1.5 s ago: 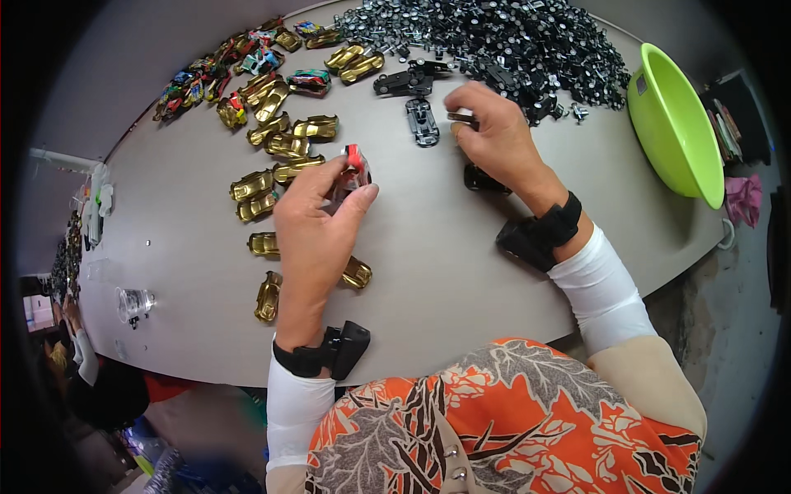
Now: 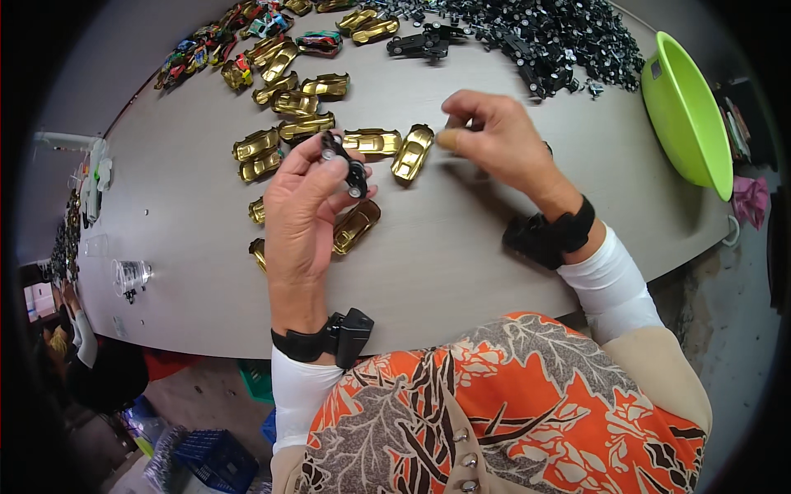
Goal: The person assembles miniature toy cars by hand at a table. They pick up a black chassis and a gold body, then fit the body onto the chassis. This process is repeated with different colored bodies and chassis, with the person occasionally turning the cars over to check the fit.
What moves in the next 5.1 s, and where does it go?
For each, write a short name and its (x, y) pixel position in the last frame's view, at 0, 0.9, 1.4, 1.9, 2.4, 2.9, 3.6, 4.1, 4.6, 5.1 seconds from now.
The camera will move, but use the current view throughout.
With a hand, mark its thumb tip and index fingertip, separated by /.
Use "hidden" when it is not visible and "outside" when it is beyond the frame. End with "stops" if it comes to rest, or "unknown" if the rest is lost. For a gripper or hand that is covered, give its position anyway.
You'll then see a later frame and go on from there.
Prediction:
red and white car body: (413, 153) (442, 160) (437, 161) (487, 144) (456, 164) (453, 166) (429, 183) (443, 179) (433, 182) (431, 193)
black wheeled car chassis: (345, 165) (422, 194) (427, 212) (407, 176) (415, 177) (418, 178) (429, 203) (428, 192) (430, 198) (426, 206)
small metal hand tool: (471, 126) (474, 147) (473, 154) (514, 137) (487, 154) (483, 161) (467, 184) (473, 181) (468, 190) (467, 194)
left hand: (340, 159)/(344, 137) (430, 212)/(428, 169) (412, 204)/(444, 188) (389, 180)/(406, 144) (400, 181)/(410, 145) (404, 182)/(416, 149) (424, 201)/(423, 153) (413, 190)/(431, 160) (421, 196)/(427, 154) (433, 214)/(430, 170)
right hand: (446, 139)/(446, 117) (467, 153)/(462, 139) (447, 188)/(443, 150) (489, 158)/(495, 110) (462, 181)/(472, 133) (460, 185)/(470, 142) (445, 203)/(432, 168) (451, 193)/(439, 161) (445, 201)/(436, 169) (443, 210)/(437, 178)

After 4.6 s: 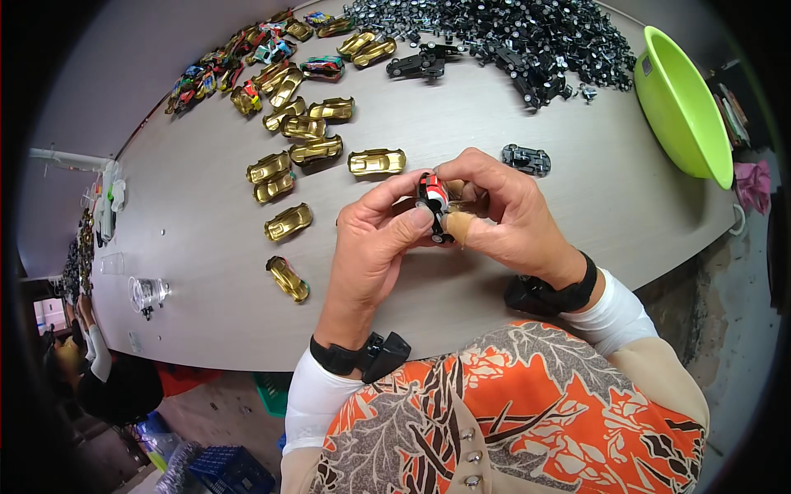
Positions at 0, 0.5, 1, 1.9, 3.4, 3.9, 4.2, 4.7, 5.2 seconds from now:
red and white car body: (436, 198) (435, 209) (424, 214) (435, 226) (439, 203) (448, 220) (456, 222) stops
black wheeled car chassis: (434, 212) (430, 220) (424, 214) (436, 228) (436, 213) (436, 230) (444, 228) (446, 232) (443, 237)
small metal hand tool: (468, 203) (468, 207) (472, 196) (468, 221) (481, 209) (483, 212) hidden hidden hidden
left hand: (425, 211)/(429, 172) (437, 227)/(433, 187) (444, 224)/(447, 200) (447, 230)/(450, 219) (443, 219)/(443, 196) (463, 253)/(440, 203) (468, 255)/(454, 206) (473, 258)/(460, 204) (472, 256)/(461, 211)
right hand: (448, 215)/(438, 185) (446, 223)/(439, 193) (472, 204)/(465, 204) (470, 225)/(472, 225) (481, 220)/(472, 213) (470, 239)/(463, 214) (479, 217)/(471, 213) (477, 219)/(475, 219) (474, 225)/(478, 221)

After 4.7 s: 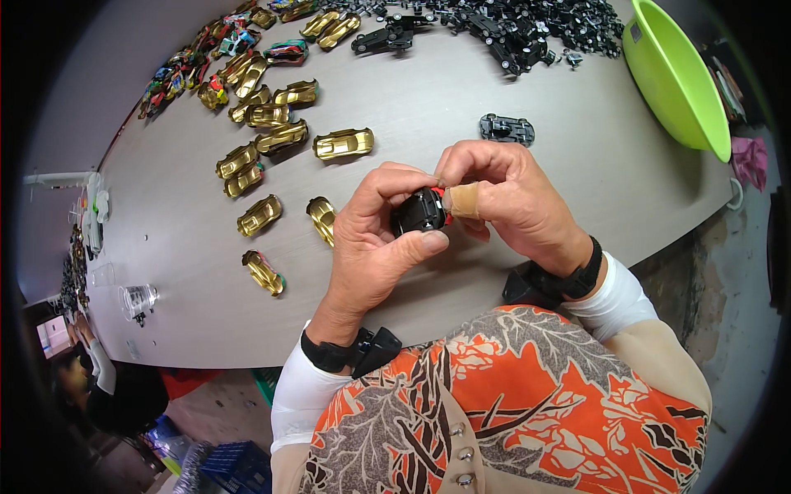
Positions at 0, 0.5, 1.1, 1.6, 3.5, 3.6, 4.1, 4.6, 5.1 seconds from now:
red and white car body: (433, 203) (430, 207) (418, 202) (417, 219) hidden hidden hidden hidden hidden
black wheeled car chassis: (507, 130) (507, 130) (507, 130) (507, 130) (460, 150) (456, 150) (453, 143) (448, 147) (429, 152)
green car body with gold interior: (323, 219) (323, 219) (323, 219) (323, 219) (358, 192) (358, 198) (361, 177) (419, 154) (408, 178)
small metal hand tool: hidden hidden (468, 186) (463, 200) (484, 129) (486, 128) (493, 124) (469, 144) (460, 150)
left hand: (450, 240)/(431, 182) (450, 238)/(432, 189) (431, 213)/(433, 199) (438, 232)/(433, 221) (372, 206)/(351, 173) (376, 213)/(361, 182) (397, 183)/(386, 160) (444, 169)/(428, 141) (421, 156)/(429, 139)
right hand: (450, 197)/(449, 197) (447, 204)/(452, 200) (469, 195)/(468, 196) (449, 225)/(449, 222) (467, 132)/(471, 121) (458, 143)/(475, 134) (491, 130)/(476, 109) (458, 158)/(452, 116) (439, 171)/(444, 148)

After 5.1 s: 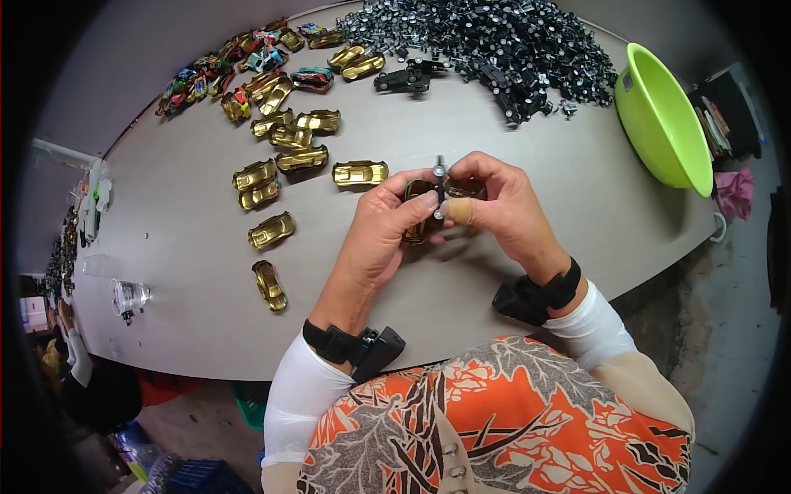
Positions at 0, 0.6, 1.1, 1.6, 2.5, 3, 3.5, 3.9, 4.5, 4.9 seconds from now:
black wheeled car chassis: (440, 189) (409, 188) (408, 197) (413, 210) (435, 202) (424, 189) (435, 197) (439, 201) (446, 205) (443, 214)
green car body with gold interior: (418, 211) (396, 218) (422, 190) (433, 193) (443, 192) (468, 181) (453, 183) (443, 191) (450, 195) (443, 212)
small metal hand tool: (466, 189) (479, 186) hidden hidden (469, 195) (491, 186) (477, 197) (467, 206) stops
left hand: (431, 192)/(437, 178) (384, 164)/(405, 161) (384, 165)/(411, 154) (428, 192)/(421, 167) (436, 206)/(435, 166) (420, 196)/(415, 153) (433, 204)/(427, 161) (440, 213)/(435, 170) (443, 212)/(445, 172) (451, 227)/(456, 212)
right hand: (446, 207)/(451, 186) (457, 194)/(465, 189) (436, 223)/(439, 206) (445, 210)/(444, 185) (452, 203)/(446, 177) (473, 196)/(472, 153) (460, 204)/(465, 162) (458, 214)/(450, 176) (458, 212)/(452, 182) (478, 213)/(470, 211)

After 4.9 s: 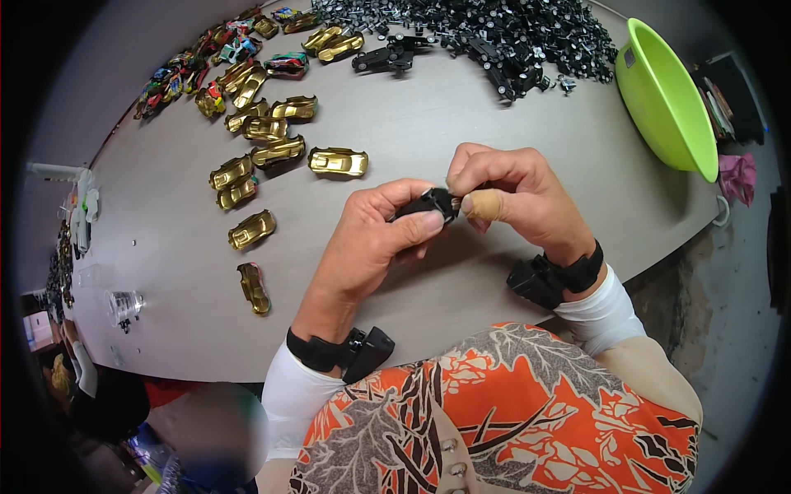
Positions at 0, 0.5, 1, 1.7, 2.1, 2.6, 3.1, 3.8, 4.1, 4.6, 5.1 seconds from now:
black wheeled car chassis: (428, 207) (424, 220) (410, 199) (431, 253) (409, 253) (263, 402) hidden hidden hidden hidden hidden
green car body with gold interior: (428, 205) (427, 215) (415, 208) (429, 250) (408, 250) (263, 401) hidden hidden hidden hidden hidden
green car body with gold interior: (253, 288) (253, 288) (253, 288) (253, 288) (253, 288) (253, 288) (253, 288) (372, 225) (352, 200) (392, 181) (400, 194)
black wheeled car chassis: hidden hidden hidden hidden hidden (503, 85) (454, 134) (414, 222) (379, 160) (379, 162) (359, 167)
small metal hand tool: (462, 199) (467, 207) (456, 210) (464, 239) (443, 238) (527, 99) (498, 116) (434, 157) (421, 176) (429, 185) (460, 163)
left hand: (439, 218)/(445, 201) (442, 231)/(447, 218) (415, 199)/(411, 174) (431, 250)/(441, 231) (413, 257)/(416, 246) (265, 407)/(258, 396) (242, 305)/(223, 279) (401, 209)/(398, 184) (362, 164)/(358, 147) (340, 154)/(366, 138) (374, 181)/(363, 155)
right hand: (468, 203)/(460, 202) (452, 215)/(447, 205) (449, 221)/(443, 213) (461, 246)/(461, 244) (427, 251)/(434, 247) (509, 103)/(506, 97) (478, 136)/(475, 125) (425, 178)/(417, 164) (405, 192)/(399, 168) (412, 208)/(402, 170) (434, 206)/(428, 151)

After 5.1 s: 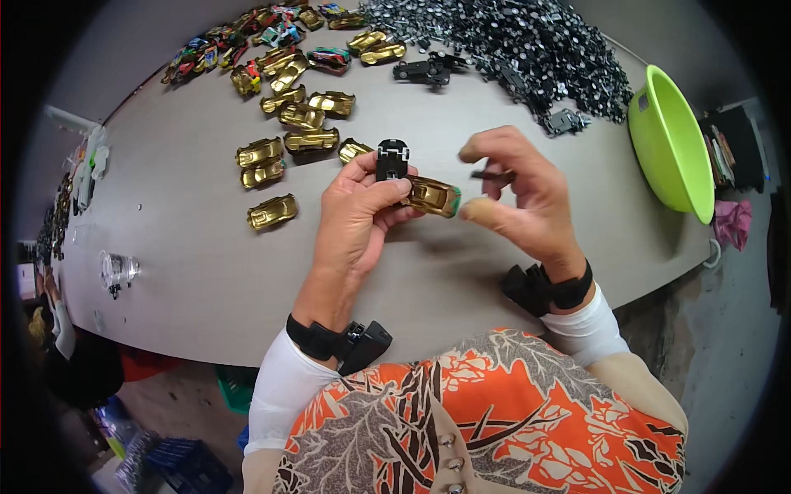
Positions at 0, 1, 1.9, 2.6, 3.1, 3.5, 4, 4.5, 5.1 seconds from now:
green car body with gold interior: (430, 196) (457, 182) (472, 182) (445, 194) (448, 197) (437, 219) (429, 222) (420, 198) (437, 243)
black wheeled car chassis: (392, 167) (409, 186) (420, 185) (438, 206) (442, 208) (436, 220) (430, 223) (412, 191) (434, 244)
small metal hand tool: (491, 177) (480, 181) (491, 186) (470, 207) (475, 202) (485, 197) (474, 214) (463, 208) (469, 233)
left hand: (406, 182)/(396, 156) (399, 174)/(402, 157) (415, 186)/(418, 147) (435, 209)/(432, 166) (437, 206)/(440, 174) (447, 221)/(445, 199) (447, 232)/(442, 220) (418, 189)/(413, 171) (452, 250)/(455, 239)
right hand: (462, 212)/(463, 161) (455, 196)/(454, 160) (464, 200)/(476, 141) (453, 216)/(444, 177) (454, 213)/(447, 183) (482, 203)/(471, 203) (457, 224)/(452, 220) (459, 219)/(448, 203) (467, 242)/(460, 232)

